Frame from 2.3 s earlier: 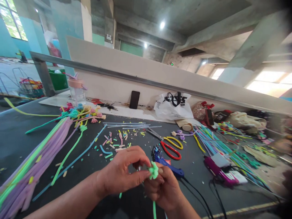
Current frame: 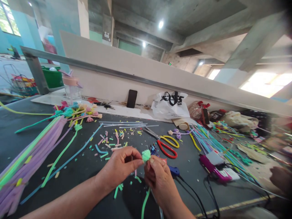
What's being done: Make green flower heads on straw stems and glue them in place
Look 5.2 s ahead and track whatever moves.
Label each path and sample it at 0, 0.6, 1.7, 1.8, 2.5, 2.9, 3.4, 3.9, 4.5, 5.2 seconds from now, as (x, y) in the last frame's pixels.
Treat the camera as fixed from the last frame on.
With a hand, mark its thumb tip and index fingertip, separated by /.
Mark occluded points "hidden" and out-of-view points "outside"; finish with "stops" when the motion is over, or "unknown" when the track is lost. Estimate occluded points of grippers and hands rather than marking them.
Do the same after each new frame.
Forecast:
green pipe-cleaner flower with stem: (146, 156) (145, 156) (143, 156) (143, 156) (154, 168) (151, 169) (147, 162) (148, 163) (149, 167) (152, 170)
left hand: (143, 162)/(141, 163) (142, 158)/(139, 162) (142, 157)/(138, 161) (142, 158)/(138, 163) (140, 154)/(141, 156) (146, 170)/(141, 163) (139, 167)/(145, 167) (142, 169)/(147, 167) (143, 172)/(147, 169) (143, 176)/(148, 177)
right hand: (149, 158)/(153, 171) (147, 159)/(148, 173) (143, 159)/(141, 171) (143, 160)/(143, 173) (158, 167)/(162, 182) (155, 167)/(159, 182) (151, 163)/(153, 177) (151, 164)/(154, 178) (153, 166)/(156, 181) (156, 169)/(159, 185)

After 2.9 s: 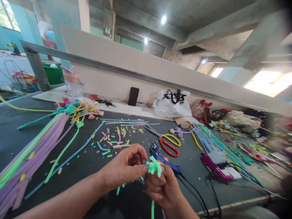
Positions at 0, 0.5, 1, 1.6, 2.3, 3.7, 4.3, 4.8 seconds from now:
green pipe-cleaner flower with stem: (154, 167) (150, 160) (151, 161) (153, 165) (155, 169) (150, 159) (141, 144) (141, 143)
left hand: (149, 168)/(144, 161) (142, 165)/(148, 165) (145, 167)/(150, 165) (147, 170)/(150, 167) (146, 174)/(151, 175) (151, 162)/(159, 166) (138, 148)/(138, 155) (144, 148)/(136, 155)
right hand: (158, 165)/(162, 180) (154, 161)/(156, 175) (154, 162)/(157, 176) (156, 164)/(159, 179) (159, 167)/(162, 183) (148, 165)/(144, 176) (171, 212)/(162, 201) unknown

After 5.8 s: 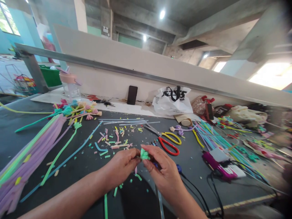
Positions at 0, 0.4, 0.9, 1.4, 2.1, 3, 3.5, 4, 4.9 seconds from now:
green pipe-cleaner flower with stem: (144, 155) (145, 156) (145, 157) (145, 158) (146, 157) (130, 140) (133, 144) (134, 147) (137, 150)
blue hot glue gun: (160, 163) (160, 163) (160, 163) (160, 163) (160, 163) (160, 163) (179, 150) (178, 159) (174, 183)
left hand: (140, 159)/(141, 166) (142, 158)/(137, 168) (144, 158)/(138, 169) (145, 159)/(139, 170) (144, 160)/(139, 170) (130, 144)/(128, 153) (133, 149)/(133, 156) (131, 145)/(128, 155) (134, 149)/(125, 159)
right hand: (146, 160)/(142, 148) (146, 161)/(143, 147) (149, 163)/(145, 150) (150, 164)/(143, 150) (150, 164)/(145, 148) (177, 178)/(175, 161) (174, 159)/(171, 150) unknown

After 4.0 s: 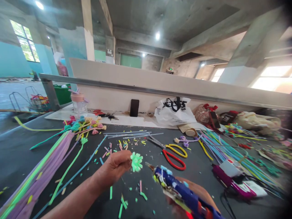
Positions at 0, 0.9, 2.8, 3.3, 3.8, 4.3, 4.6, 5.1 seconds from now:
green pipe-cleaner flower with stem: (136, 162) (139, 165) (140, 162) (136, 152) (139, 154) (140, 155) (140, 156) (138, 154)
blue hot glue gun: (178, 175) (174, 200) (165, 192) (177, 193) (167, 190) (165, 189) (165, 189) (167, 189)
left hand: (133, 160)/(131, 171) (136, 164)/(128, 175) (134, 165)/(130, 175) (135, 157)/(134, 164) (136, 160)/(134, 170) (136, 162)/(134, 170) (136, 162)/(134, 171) (135, 159)/(133, 167)

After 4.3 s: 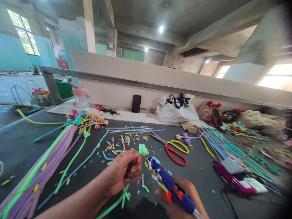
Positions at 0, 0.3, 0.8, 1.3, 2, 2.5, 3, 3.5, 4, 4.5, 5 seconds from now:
green pipe-cleaner flower with stem: (143, 150) (143, 151) (141, 149) (138, 147) (140, 148) (142, 148) (152, 165) (152, 169) (155, 159) (157, 164) (152, 164)
blue hot glue gun: (170, 184) (169, 184) (171, 183) (171, 184) (169, 183) (164, 167) (164, 172) (161, 170) stops
left hand: (140, 156)/(138, 164) (140, 157)/(138, 165) (139, 154)/(137, 162) (137, 155)/(133, 158) (137, 155)/(133, 160) (142, 154)/(143, 163) (148, 169)/(140, 181) (148, 170)/(147, 187) (150, 169)/(154, 177) (154, 175)/(153, 188) (154, 175)/(157, 187)
right hand: (157, 186)/(168, 197) (156, 186)/(167, 197) (157, 185)/(169, 197) (158, 186)/(169, 196) (155, 186)/(166, 196) (171, 179)/(168, 166) (167, 180)/(164, 158) (166, 191)/(157, 162) (158, 172)/(154, 167) (156, 172)/(153, 175) (152, 171)/(150, 172)

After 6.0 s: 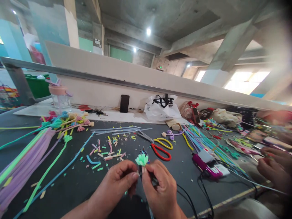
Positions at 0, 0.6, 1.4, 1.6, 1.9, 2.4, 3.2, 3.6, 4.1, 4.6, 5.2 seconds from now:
green pipe-cleaner flower with stem: (142, 161) (134, 164) (147, 179) (149, 190) (139, 202) (137, 204) (155, 155) (154, 160) (134, 192) (124, 210) (122, 197)
left hand: (141, 171)/(137, 178) (138, 169)/(134, 174) (133, 162)/(134, 163) (134, 170)/(134, 176) (134, 191)/(136, 188) (134, 191)/(134, 193) (129, 159)/(131, 160) (133, 154)/(126, 172) (121, 191)/(118, 199) outside/(118, 218) (115, 203)/(116, 218)
right hand: (146, 169)/(143, 177) (137, 171)/(135, 174) (154, 182)/(151, 181) (154, 190)/(150, 187) (145, 200)/(142, 192) (143, 201)/(141, 195) (157, 162)/(155, 165) (159, 167)/(157, 172) (139, 194)/(139, 197) (128, 208)/(126, 214) (125, 200)/(124, 204)

